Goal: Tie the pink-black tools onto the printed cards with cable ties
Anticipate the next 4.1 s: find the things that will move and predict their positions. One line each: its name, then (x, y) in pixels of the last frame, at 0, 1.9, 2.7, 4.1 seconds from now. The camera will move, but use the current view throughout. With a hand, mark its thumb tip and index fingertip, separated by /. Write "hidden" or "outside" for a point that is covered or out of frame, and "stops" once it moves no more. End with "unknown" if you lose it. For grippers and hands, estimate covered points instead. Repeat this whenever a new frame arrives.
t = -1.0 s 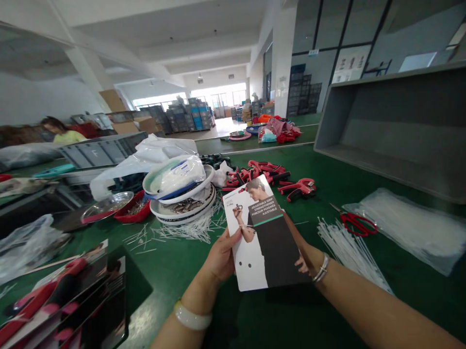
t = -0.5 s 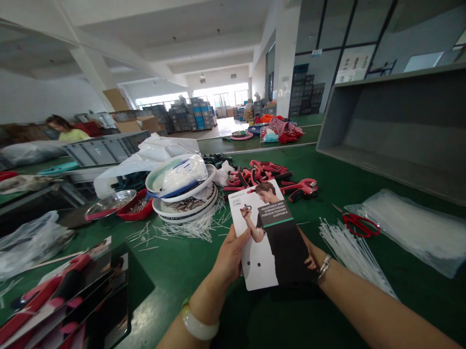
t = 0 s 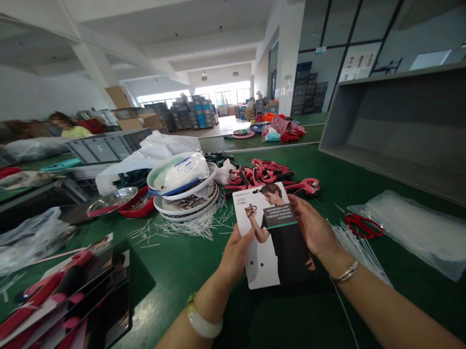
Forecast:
white cable tie: hidden (285, 223) (263, 207) (273, 208)
white cable tie: (346, 313) (336, 310) (279, 237) (286, 247)
left hand: (256, 228)/(251, 214) (253, 236)/(241, 219) (251, 243)/(245, 224) (264, 247)/(256, 243)

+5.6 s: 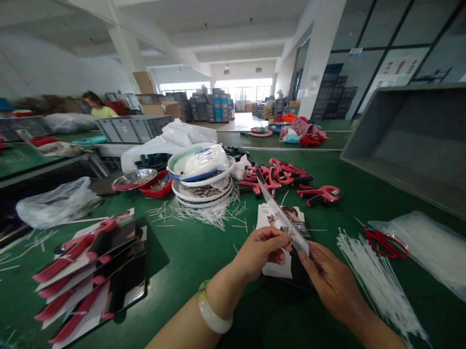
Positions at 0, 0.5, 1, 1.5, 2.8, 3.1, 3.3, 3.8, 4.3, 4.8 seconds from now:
printed black-and-white card: (282, 219) (282, 234) (279, 227) (286, 222) (297, 239) (290, 242) (289, 236) (290, 237) (290, 239) (287, 242)
pink-black hand gripper: hidden hidden hidden hidden (304, 176) (287, 214) (283, 234) (283, 241) (285, 241) (285, 246)
white cable tie: (280, 202) (280, 201) (267, 204) (279, 202) (317, 229) (317, 229) (317, 229) (307, 228) (298, 228) (289, 228)
white cable tie: (288, 238) (284, 234) (262, 238) (255, 225) (255, 233) (255, 234) (256, 232) (256, 232) (256, 232) hidden
left hand: (291, 236)/(288, 241) (282, 230)/(275, 233) (268, 242)/(268, 242) (254, 215)/(252, 220) (273, 247)/(262, 224) (272, 246)/(262, 224) (264, 231)/(267, 224) unknown
right hand: (301, 256)/(295, 242) (297, 259)/(291, 244) (292, 256)/(281, 240) (291, 254)/(286, 239) (297, 174)/(305, 178) (286, 209)/(292, 209) (275, 252)/(279, 238) (295, 243)/(286, 240) (285, 243)/(286, 248) (293, 227)/(289, 232)

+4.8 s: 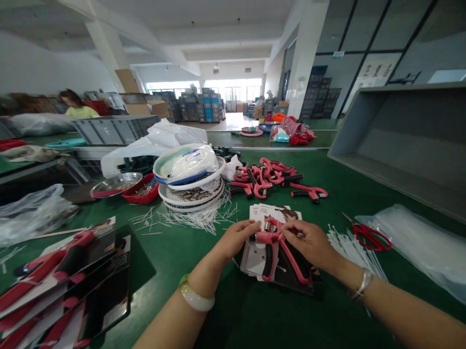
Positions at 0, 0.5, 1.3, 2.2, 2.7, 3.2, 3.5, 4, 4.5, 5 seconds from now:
pink-black hand gripper: (277, 247) (282, 247) (281, 246) (282, 246) (281, 235) (280, 238) (276, 238) (276, 234) (277, 235) (279, 235)
white cable tie: hidden hidden hidden hidden hidden hidden hidden (257, 238) (259, 245) (276, 249)
left hand: (260, 222)/(262, 227) (280, 219)/(282, 220) (275, 225)/(282, 224) (273, 222)/(276, 222) (275, 239)/(278, 227) (267, 238)/(262, 224) (251, 237)/(250, 234) (258, 235)/(260, 235) (262, 243)/(264, 242) (274, 254)/(275, 247)
right hand: (284, 227)/(281, 232) (282, 229)/(285, 225) (276, 228)/(283, 222) (275, 228)/(270, 227) (279, 221)/(275, 222) (284, 242)/(280, 244) (284, 261)/(283, 258) (281, 254)/(278, 250) (277, 245)/(277, 247) (282, 247)/(277, 244)

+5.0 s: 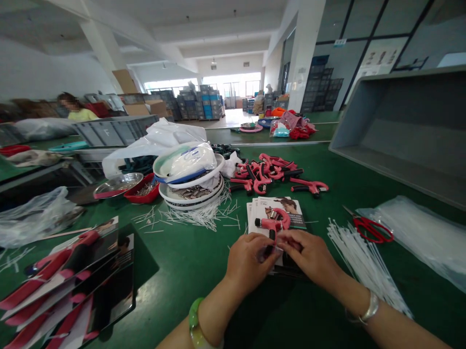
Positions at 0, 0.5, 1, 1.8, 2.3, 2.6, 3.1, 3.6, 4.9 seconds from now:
white cable tie: (275, 244) (270, 240) (271, 239) (271, 240) (269, 240) (272, 240) (280, 242) (266, 240) (283, 251)
left hand: (274, 250)/(274, 243) (264, 241)/(270, 236) (263, 242)/(270, 236) (264, 242)/(271, 237) (265, 241)/(270, 237) (267, 241)/(273, 238) (263, 240)/(269, 236) (262, 242)/(266, 233) (275, 247)/(275, 242)
right hand: (281, 242)/(276, 240) (272, 240)/(274, 227) (272, 239)/(273, 227) (271, 242)/(268, 227) (270, 242)/(266, 233) (274, 241)/(271, 241) (296, 251)/(297, 258) (277, 243)/(273, 245) (294, 256)/(292, 260)

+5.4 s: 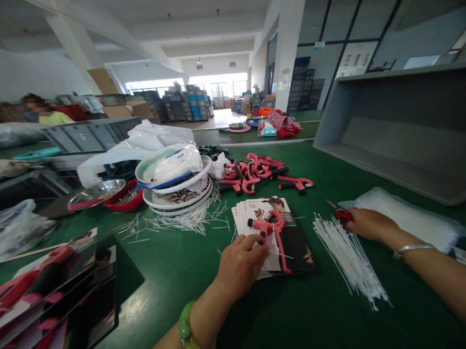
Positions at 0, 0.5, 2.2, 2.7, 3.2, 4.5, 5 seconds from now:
printed black-and-white card: (278, 238) (278, 238) (277, 239) (278, 239) (276, 238) hidden (68, 261)
pink-black hand gripper: (272, 234) (275, 233) (273, 236) (273, 236) (270, 234) hidden (57, 261)
red-handled scissors: (344, 215) (336, 232) (295, 246) (287, 234) (292, 237) (366, 218) (366, 218)
white cable tie: (281, 255) (281, 255) (270, 251) (270, 252) (264, 246) hidden hidden
left hand: (264, 252)/(269, 249) (274, 238)/(275, 241) (262, 245)/(257, 245) (262, 246)/(257, 244) (259, 241)/(256, 240) unknown
right hand: (348, 215)/(350, 219) (329, 233)/(319, 219) (298, 268)/(291, 247) (294, 256)/(284, 242) (299, 259)/(290, 243) (325, 223)/(334, 228) (328, 214)/(328, 219)

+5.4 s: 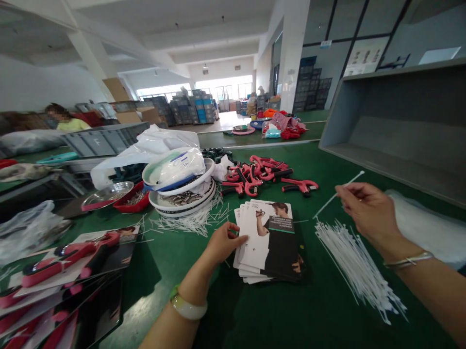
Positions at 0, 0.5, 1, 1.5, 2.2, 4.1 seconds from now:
printed black-and-white card: (271, 239) (267, 241) (262, 241) (253, 232) (255, 230) (234, 235)
white cable tie: (313, 215) (289, 216) (289, 221) (286, 221) (280, 244) (245, 222)

